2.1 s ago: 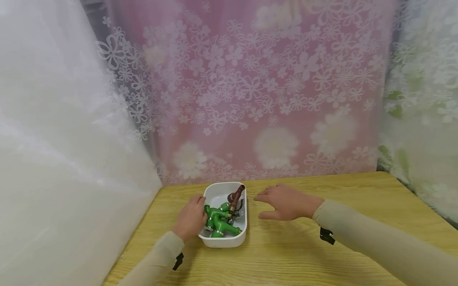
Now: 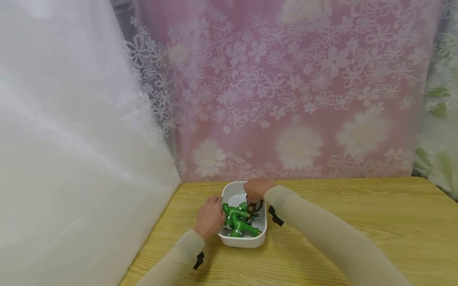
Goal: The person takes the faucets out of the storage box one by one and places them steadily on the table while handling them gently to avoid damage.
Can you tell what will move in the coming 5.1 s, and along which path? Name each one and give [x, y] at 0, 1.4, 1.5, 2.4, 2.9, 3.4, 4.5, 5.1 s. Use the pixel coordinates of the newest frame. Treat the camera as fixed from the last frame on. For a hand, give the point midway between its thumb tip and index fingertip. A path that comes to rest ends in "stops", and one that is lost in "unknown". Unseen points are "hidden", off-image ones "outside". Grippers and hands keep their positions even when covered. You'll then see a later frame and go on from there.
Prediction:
brown faucet: [253, 202] [255, 203] [255, 202] [262, 199] [274, 203] [285, 207] [289, 214] [290, 213]
right hand: [255, 198] [254, 197] [255, 197] [260, 198] [268, 200] [278, 203] [285, 208] [286, 208]

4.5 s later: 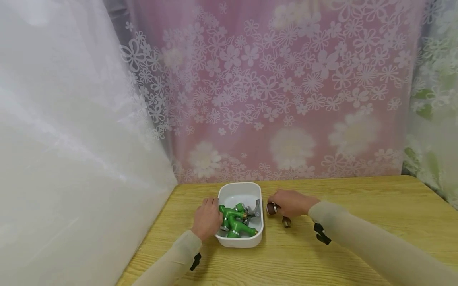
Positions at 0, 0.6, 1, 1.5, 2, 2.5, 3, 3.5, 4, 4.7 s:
right hand: [278, 207] [280, 207] [277, 208] [273, 209] [273, 208] [272, 203] [269, 203] [252, 213] [240, 222] [237, 231]

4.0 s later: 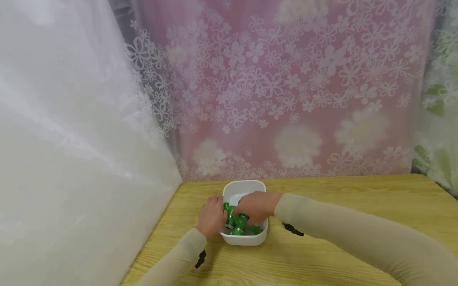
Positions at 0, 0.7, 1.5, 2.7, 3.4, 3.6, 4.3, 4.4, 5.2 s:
green faucet: [243, 225] [242, 226] [243, 226] [248, 216] [268, 204] [275, 200] [291, 198] [294, 198] [304, 203]
right hand: [245, 221] [242, 229] [245, 233] [248, 218] [267, 206] [272, 202] [290, 200] [293, 200] [302, 206]

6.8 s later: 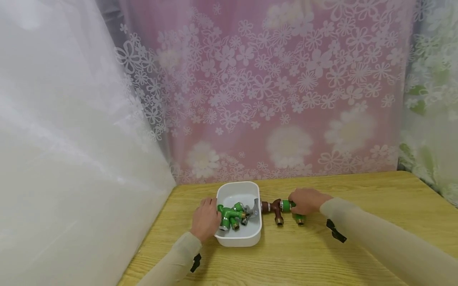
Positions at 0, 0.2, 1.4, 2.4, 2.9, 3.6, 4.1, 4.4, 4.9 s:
right hand: [295, 209] [295, 208] [284, 200] [244, 206] [232, 209] [231, 214] [230, 215] [228, 216] [232, 215]

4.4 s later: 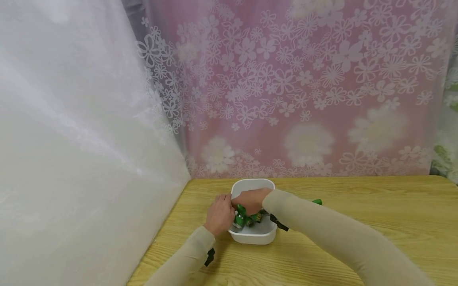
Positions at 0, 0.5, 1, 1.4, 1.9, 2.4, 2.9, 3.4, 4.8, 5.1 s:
green faucet: [243, 212] [245, 211] [250, 208] [260, 205] [274, 198] [299, 198] [317, 199] [332, 204] [343, 210] [341, 209]
right hand: [243, 213] [247, 213] [252, 211] [260, 207] [273, 200] [296, 200] [315, 201] [329, 204] [339, 209] [337, 208]

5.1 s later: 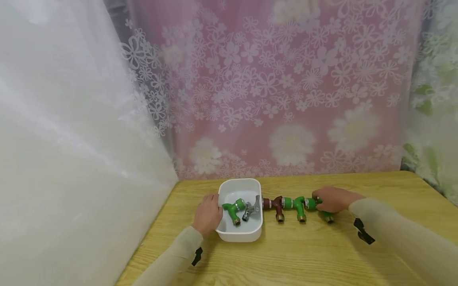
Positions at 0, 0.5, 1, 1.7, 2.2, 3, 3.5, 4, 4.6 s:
right hand: [318, 204] [318, 205] [319, 204] [305, 200] [283, 198] [258, 195] [247, 197] [242, 200] [241, 202]

